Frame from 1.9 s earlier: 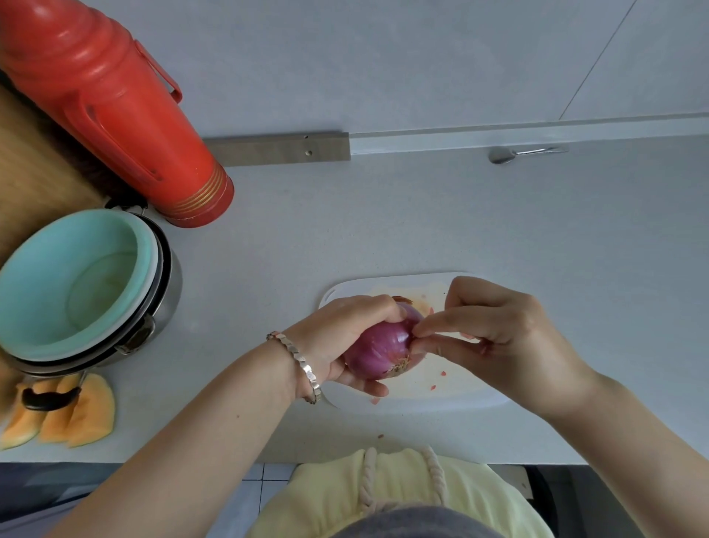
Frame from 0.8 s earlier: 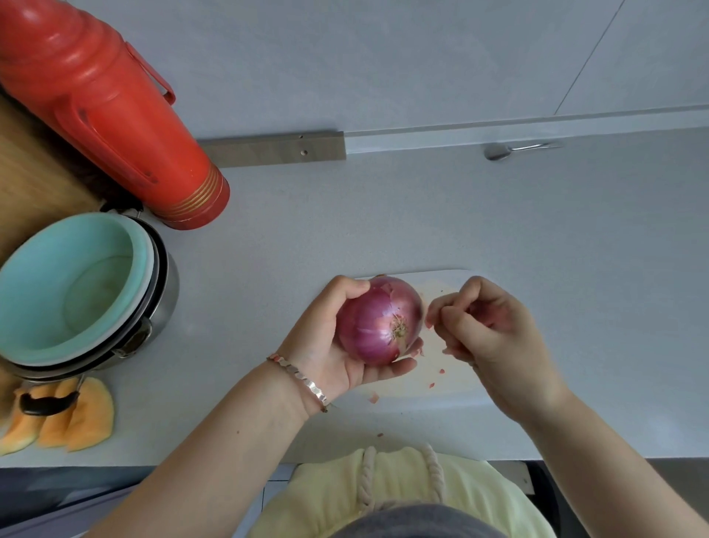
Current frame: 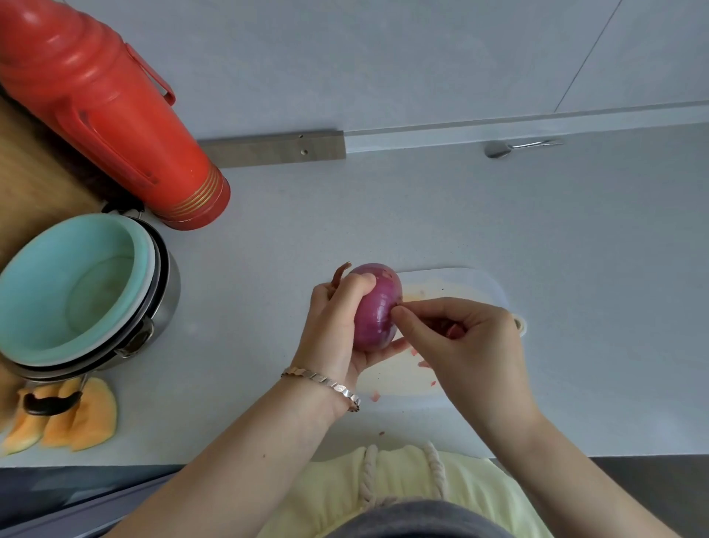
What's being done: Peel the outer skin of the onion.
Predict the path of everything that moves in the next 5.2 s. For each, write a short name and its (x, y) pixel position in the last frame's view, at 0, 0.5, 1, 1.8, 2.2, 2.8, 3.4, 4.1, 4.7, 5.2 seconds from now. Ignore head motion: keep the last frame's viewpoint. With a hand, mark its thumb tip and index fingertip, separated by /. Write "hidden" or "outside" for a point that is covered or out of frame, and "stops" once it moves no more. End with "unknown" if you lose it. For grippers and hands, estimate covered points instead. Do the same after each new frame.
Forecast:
red onion: (377, 307) (377, 317) (378, 317) (379, 323) (379, 323) (383, 326) (387, 327) (382, 320) stops
left hand: (378, 277)/(374, 274) (377, 283)/(397, 290) (383, 279)/(413, 294) (386, 283)/(415, 306) (355, 283)/(366, 292) (390, 282)/(417, 296) (388, 308)/(411, 284) (375, 298)/(399, 283) (375, 297)/(397, 283) (378, 305)/(391, 284)
right hand: (391, 309)/(388, 315) (394, 315)/(393, 330) (393, 324)/(384, 305) (397, 326)/(389, 322) (393, 326)/(385, 311) (395, 324)/(411, 331) (437, 315)/(428, 291) (406, 338)/(415, 307) (398, 338)/(417, 322) (399, 335)/(411, 334)

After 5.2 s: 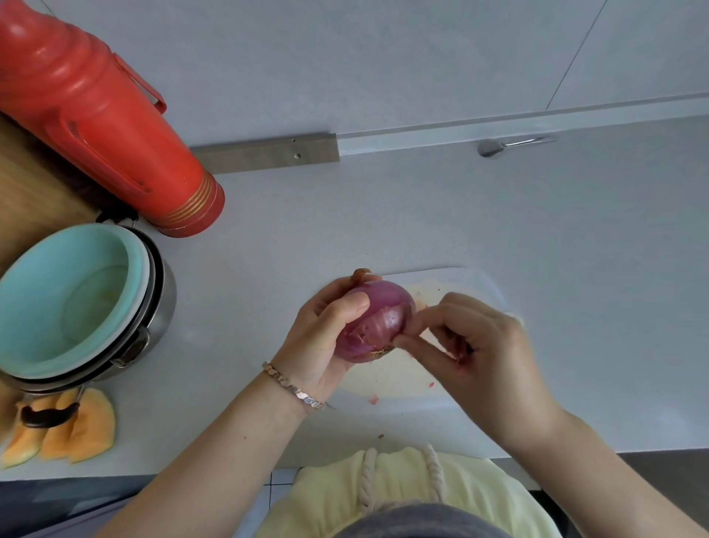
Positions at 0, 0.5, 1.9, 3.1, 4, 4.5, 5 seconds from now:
red onion: (374, 322) (375, 319) (373, 324) (371, 323) (377, 333) (373, 338) (376, 339)
left hand: (369, 310)/(382, 288) (372, 307)/(382, 284) (372, 311)/(384, 290) (371, 290)/(384, 292) (392, 300)/(403, 308) (399, 314)/(403, 313) (401, 308)/(402, 308)
right hand: (392, 339)/(403, 339) (402, 325)/(408, 313) (397, 325)/(411, 331) (435, 320)/(446, 310) (400, 322)/(396, 321) (395, 327)/(406, 341) (395, 327)/(405, 330)

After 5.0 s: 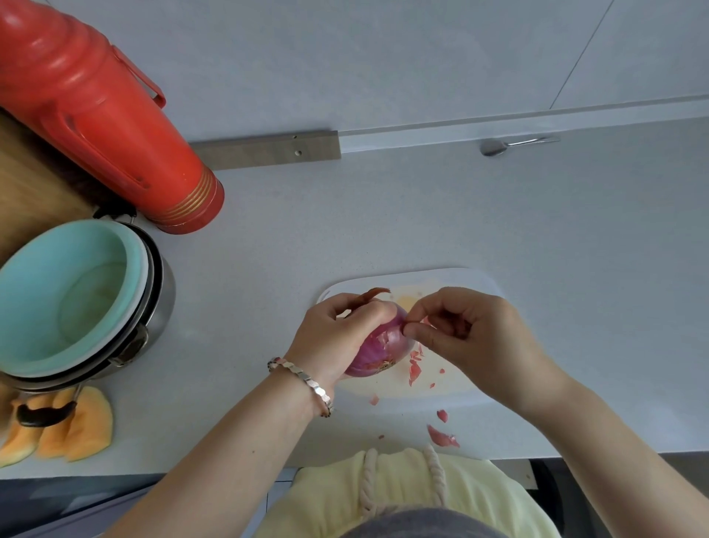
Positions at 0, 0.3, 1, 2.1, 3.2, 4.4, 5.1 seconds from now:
red onion: (380, 342) (379, 344) (381, 337) (378, 340) (380, 338) (376, 327) (378, 315)
left hand: (407, 311)/(406, 310) (406, 314)/(408, 312) (382, 289)/(390, 310) (385, 293)/(390, 309) (384, 293)/(387, 305) (363, 279)/(397, 309) (352, 265)/(373, 286)
right hand: (399, 329)/(410, 333) (404, 334)/(418, 344) (443, 308)/(420, 307) (394, 335)/(395, 331) (389, 345)/(399, 329) (442, 335)/(409, 347) (369, 328)/(396, 328)

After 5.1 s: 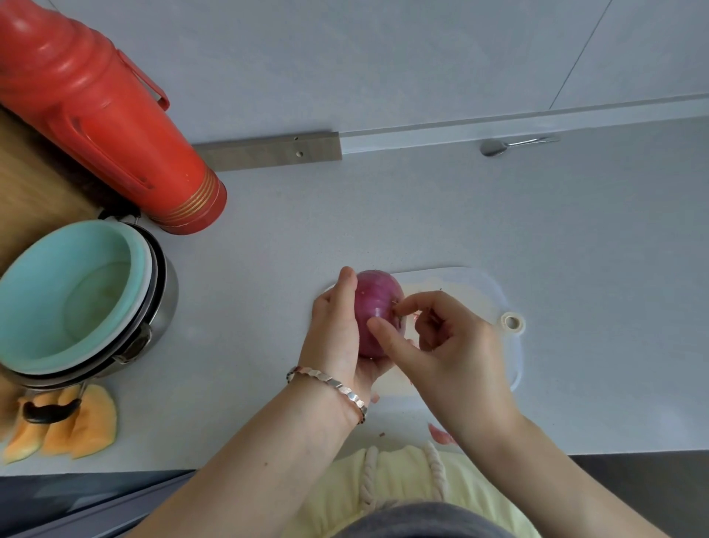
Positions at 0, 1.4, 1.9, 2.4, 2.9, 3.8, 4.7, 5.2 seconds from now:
red onion: (378, 312) (376, 321) (383, 327) (383, 328) (382, 329) (373, 324) stops
left hand: (351, 262)/(373, 284) (369, 266)/(406, 291) (382, 296)/(409, 297) (386, 298)/(404, 300) (384, 292)/(400, 302) (355, 277)/(403, 293) (360, 292)/(372, 281) (361, 300)/(374, 286)
right hand: (368, 323)/(394, 323) (405, 301)/(403, 299) (399, 339)/(409, 312) (392, 331)/(413, 327) (426, 301)/(421, 296) (461, 321)/(480, 332) (412, 312)/(412, 311) (407, 314)/(413, 337)

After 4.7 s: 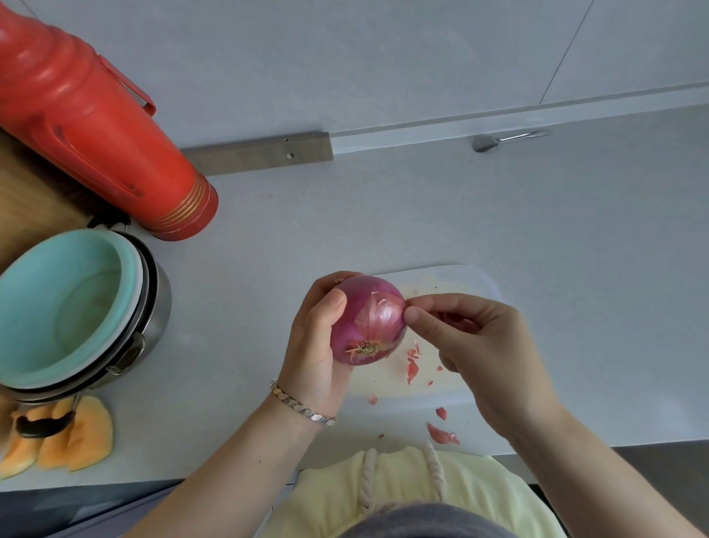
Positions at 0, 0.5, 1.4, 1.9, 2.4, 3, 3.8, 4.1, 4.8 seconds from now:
red onion: (369, 319) (369, 324) (380, 333) (376, 325) (384, 336) (376, 325) (383, 323) (382, 322) (382, 328)
left hand: (350, 296)/(363, 284) (352, 304)/(366, 290) (374, 287)/(383, 300) (366, 272)/(392, 301) (387, 279)/(409, 305) (366, 271)/(388, 304) (373, 268)/(390, 290) (370, 265)/(389, 288) (369, 271)/(396, 295)
right hand: (404, 315)/(404, 314) (400, 317)/(406, 341) (395, 287)/(398, 318) (447, 325)/(438, 314) (392, 316)/(391, 302) (419, 300)/(421, 318) (431, 275)/(425, 307) (398, 310)/(399, 298) (401, 318)/(395, 313)

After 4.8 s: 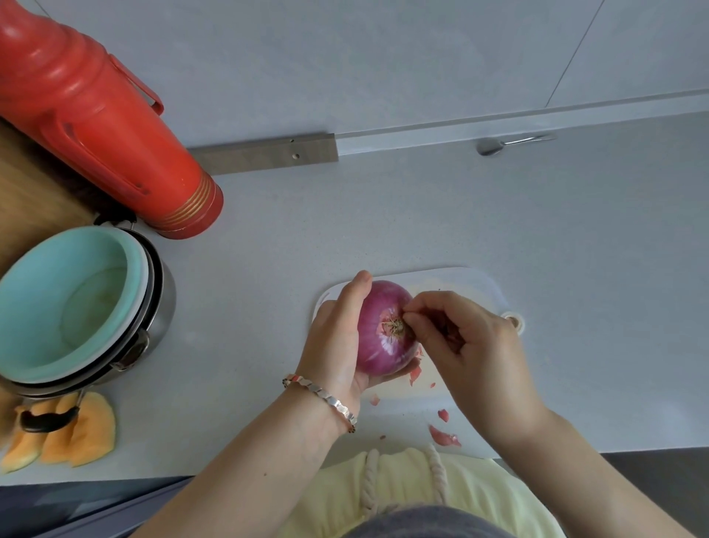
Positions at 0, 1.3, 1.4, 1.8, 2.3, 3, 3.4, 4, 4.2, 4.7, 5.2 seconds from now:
left hand: (375, 271)/(401, 296) (377, 269)/(408, 294) (375, 269)/(403, 294) (376, 271)/(408, 302) (370, 273)/(383, 293) (369, 269)/(372, 290) (371, 277)/(372, 295) (369, 279)/(396, 311) (370, 272)/(390, 299) (382, 263)/(367, 278) (379, 278)/(368, 289)
right hand: (407, 319)/(401, 314) (402, 323)/(401, 312) (395, 324)/(396, 298) (393, 328)/(402, 314) (395, 327)/(398, 308) (395, 322)/(388, 306) (387, 328)/(390, 316) (394, 342)/(406, 351) (421, 324)/(427, 332) (383, 323)/(389, 331) (379, 334)/(395, 344)

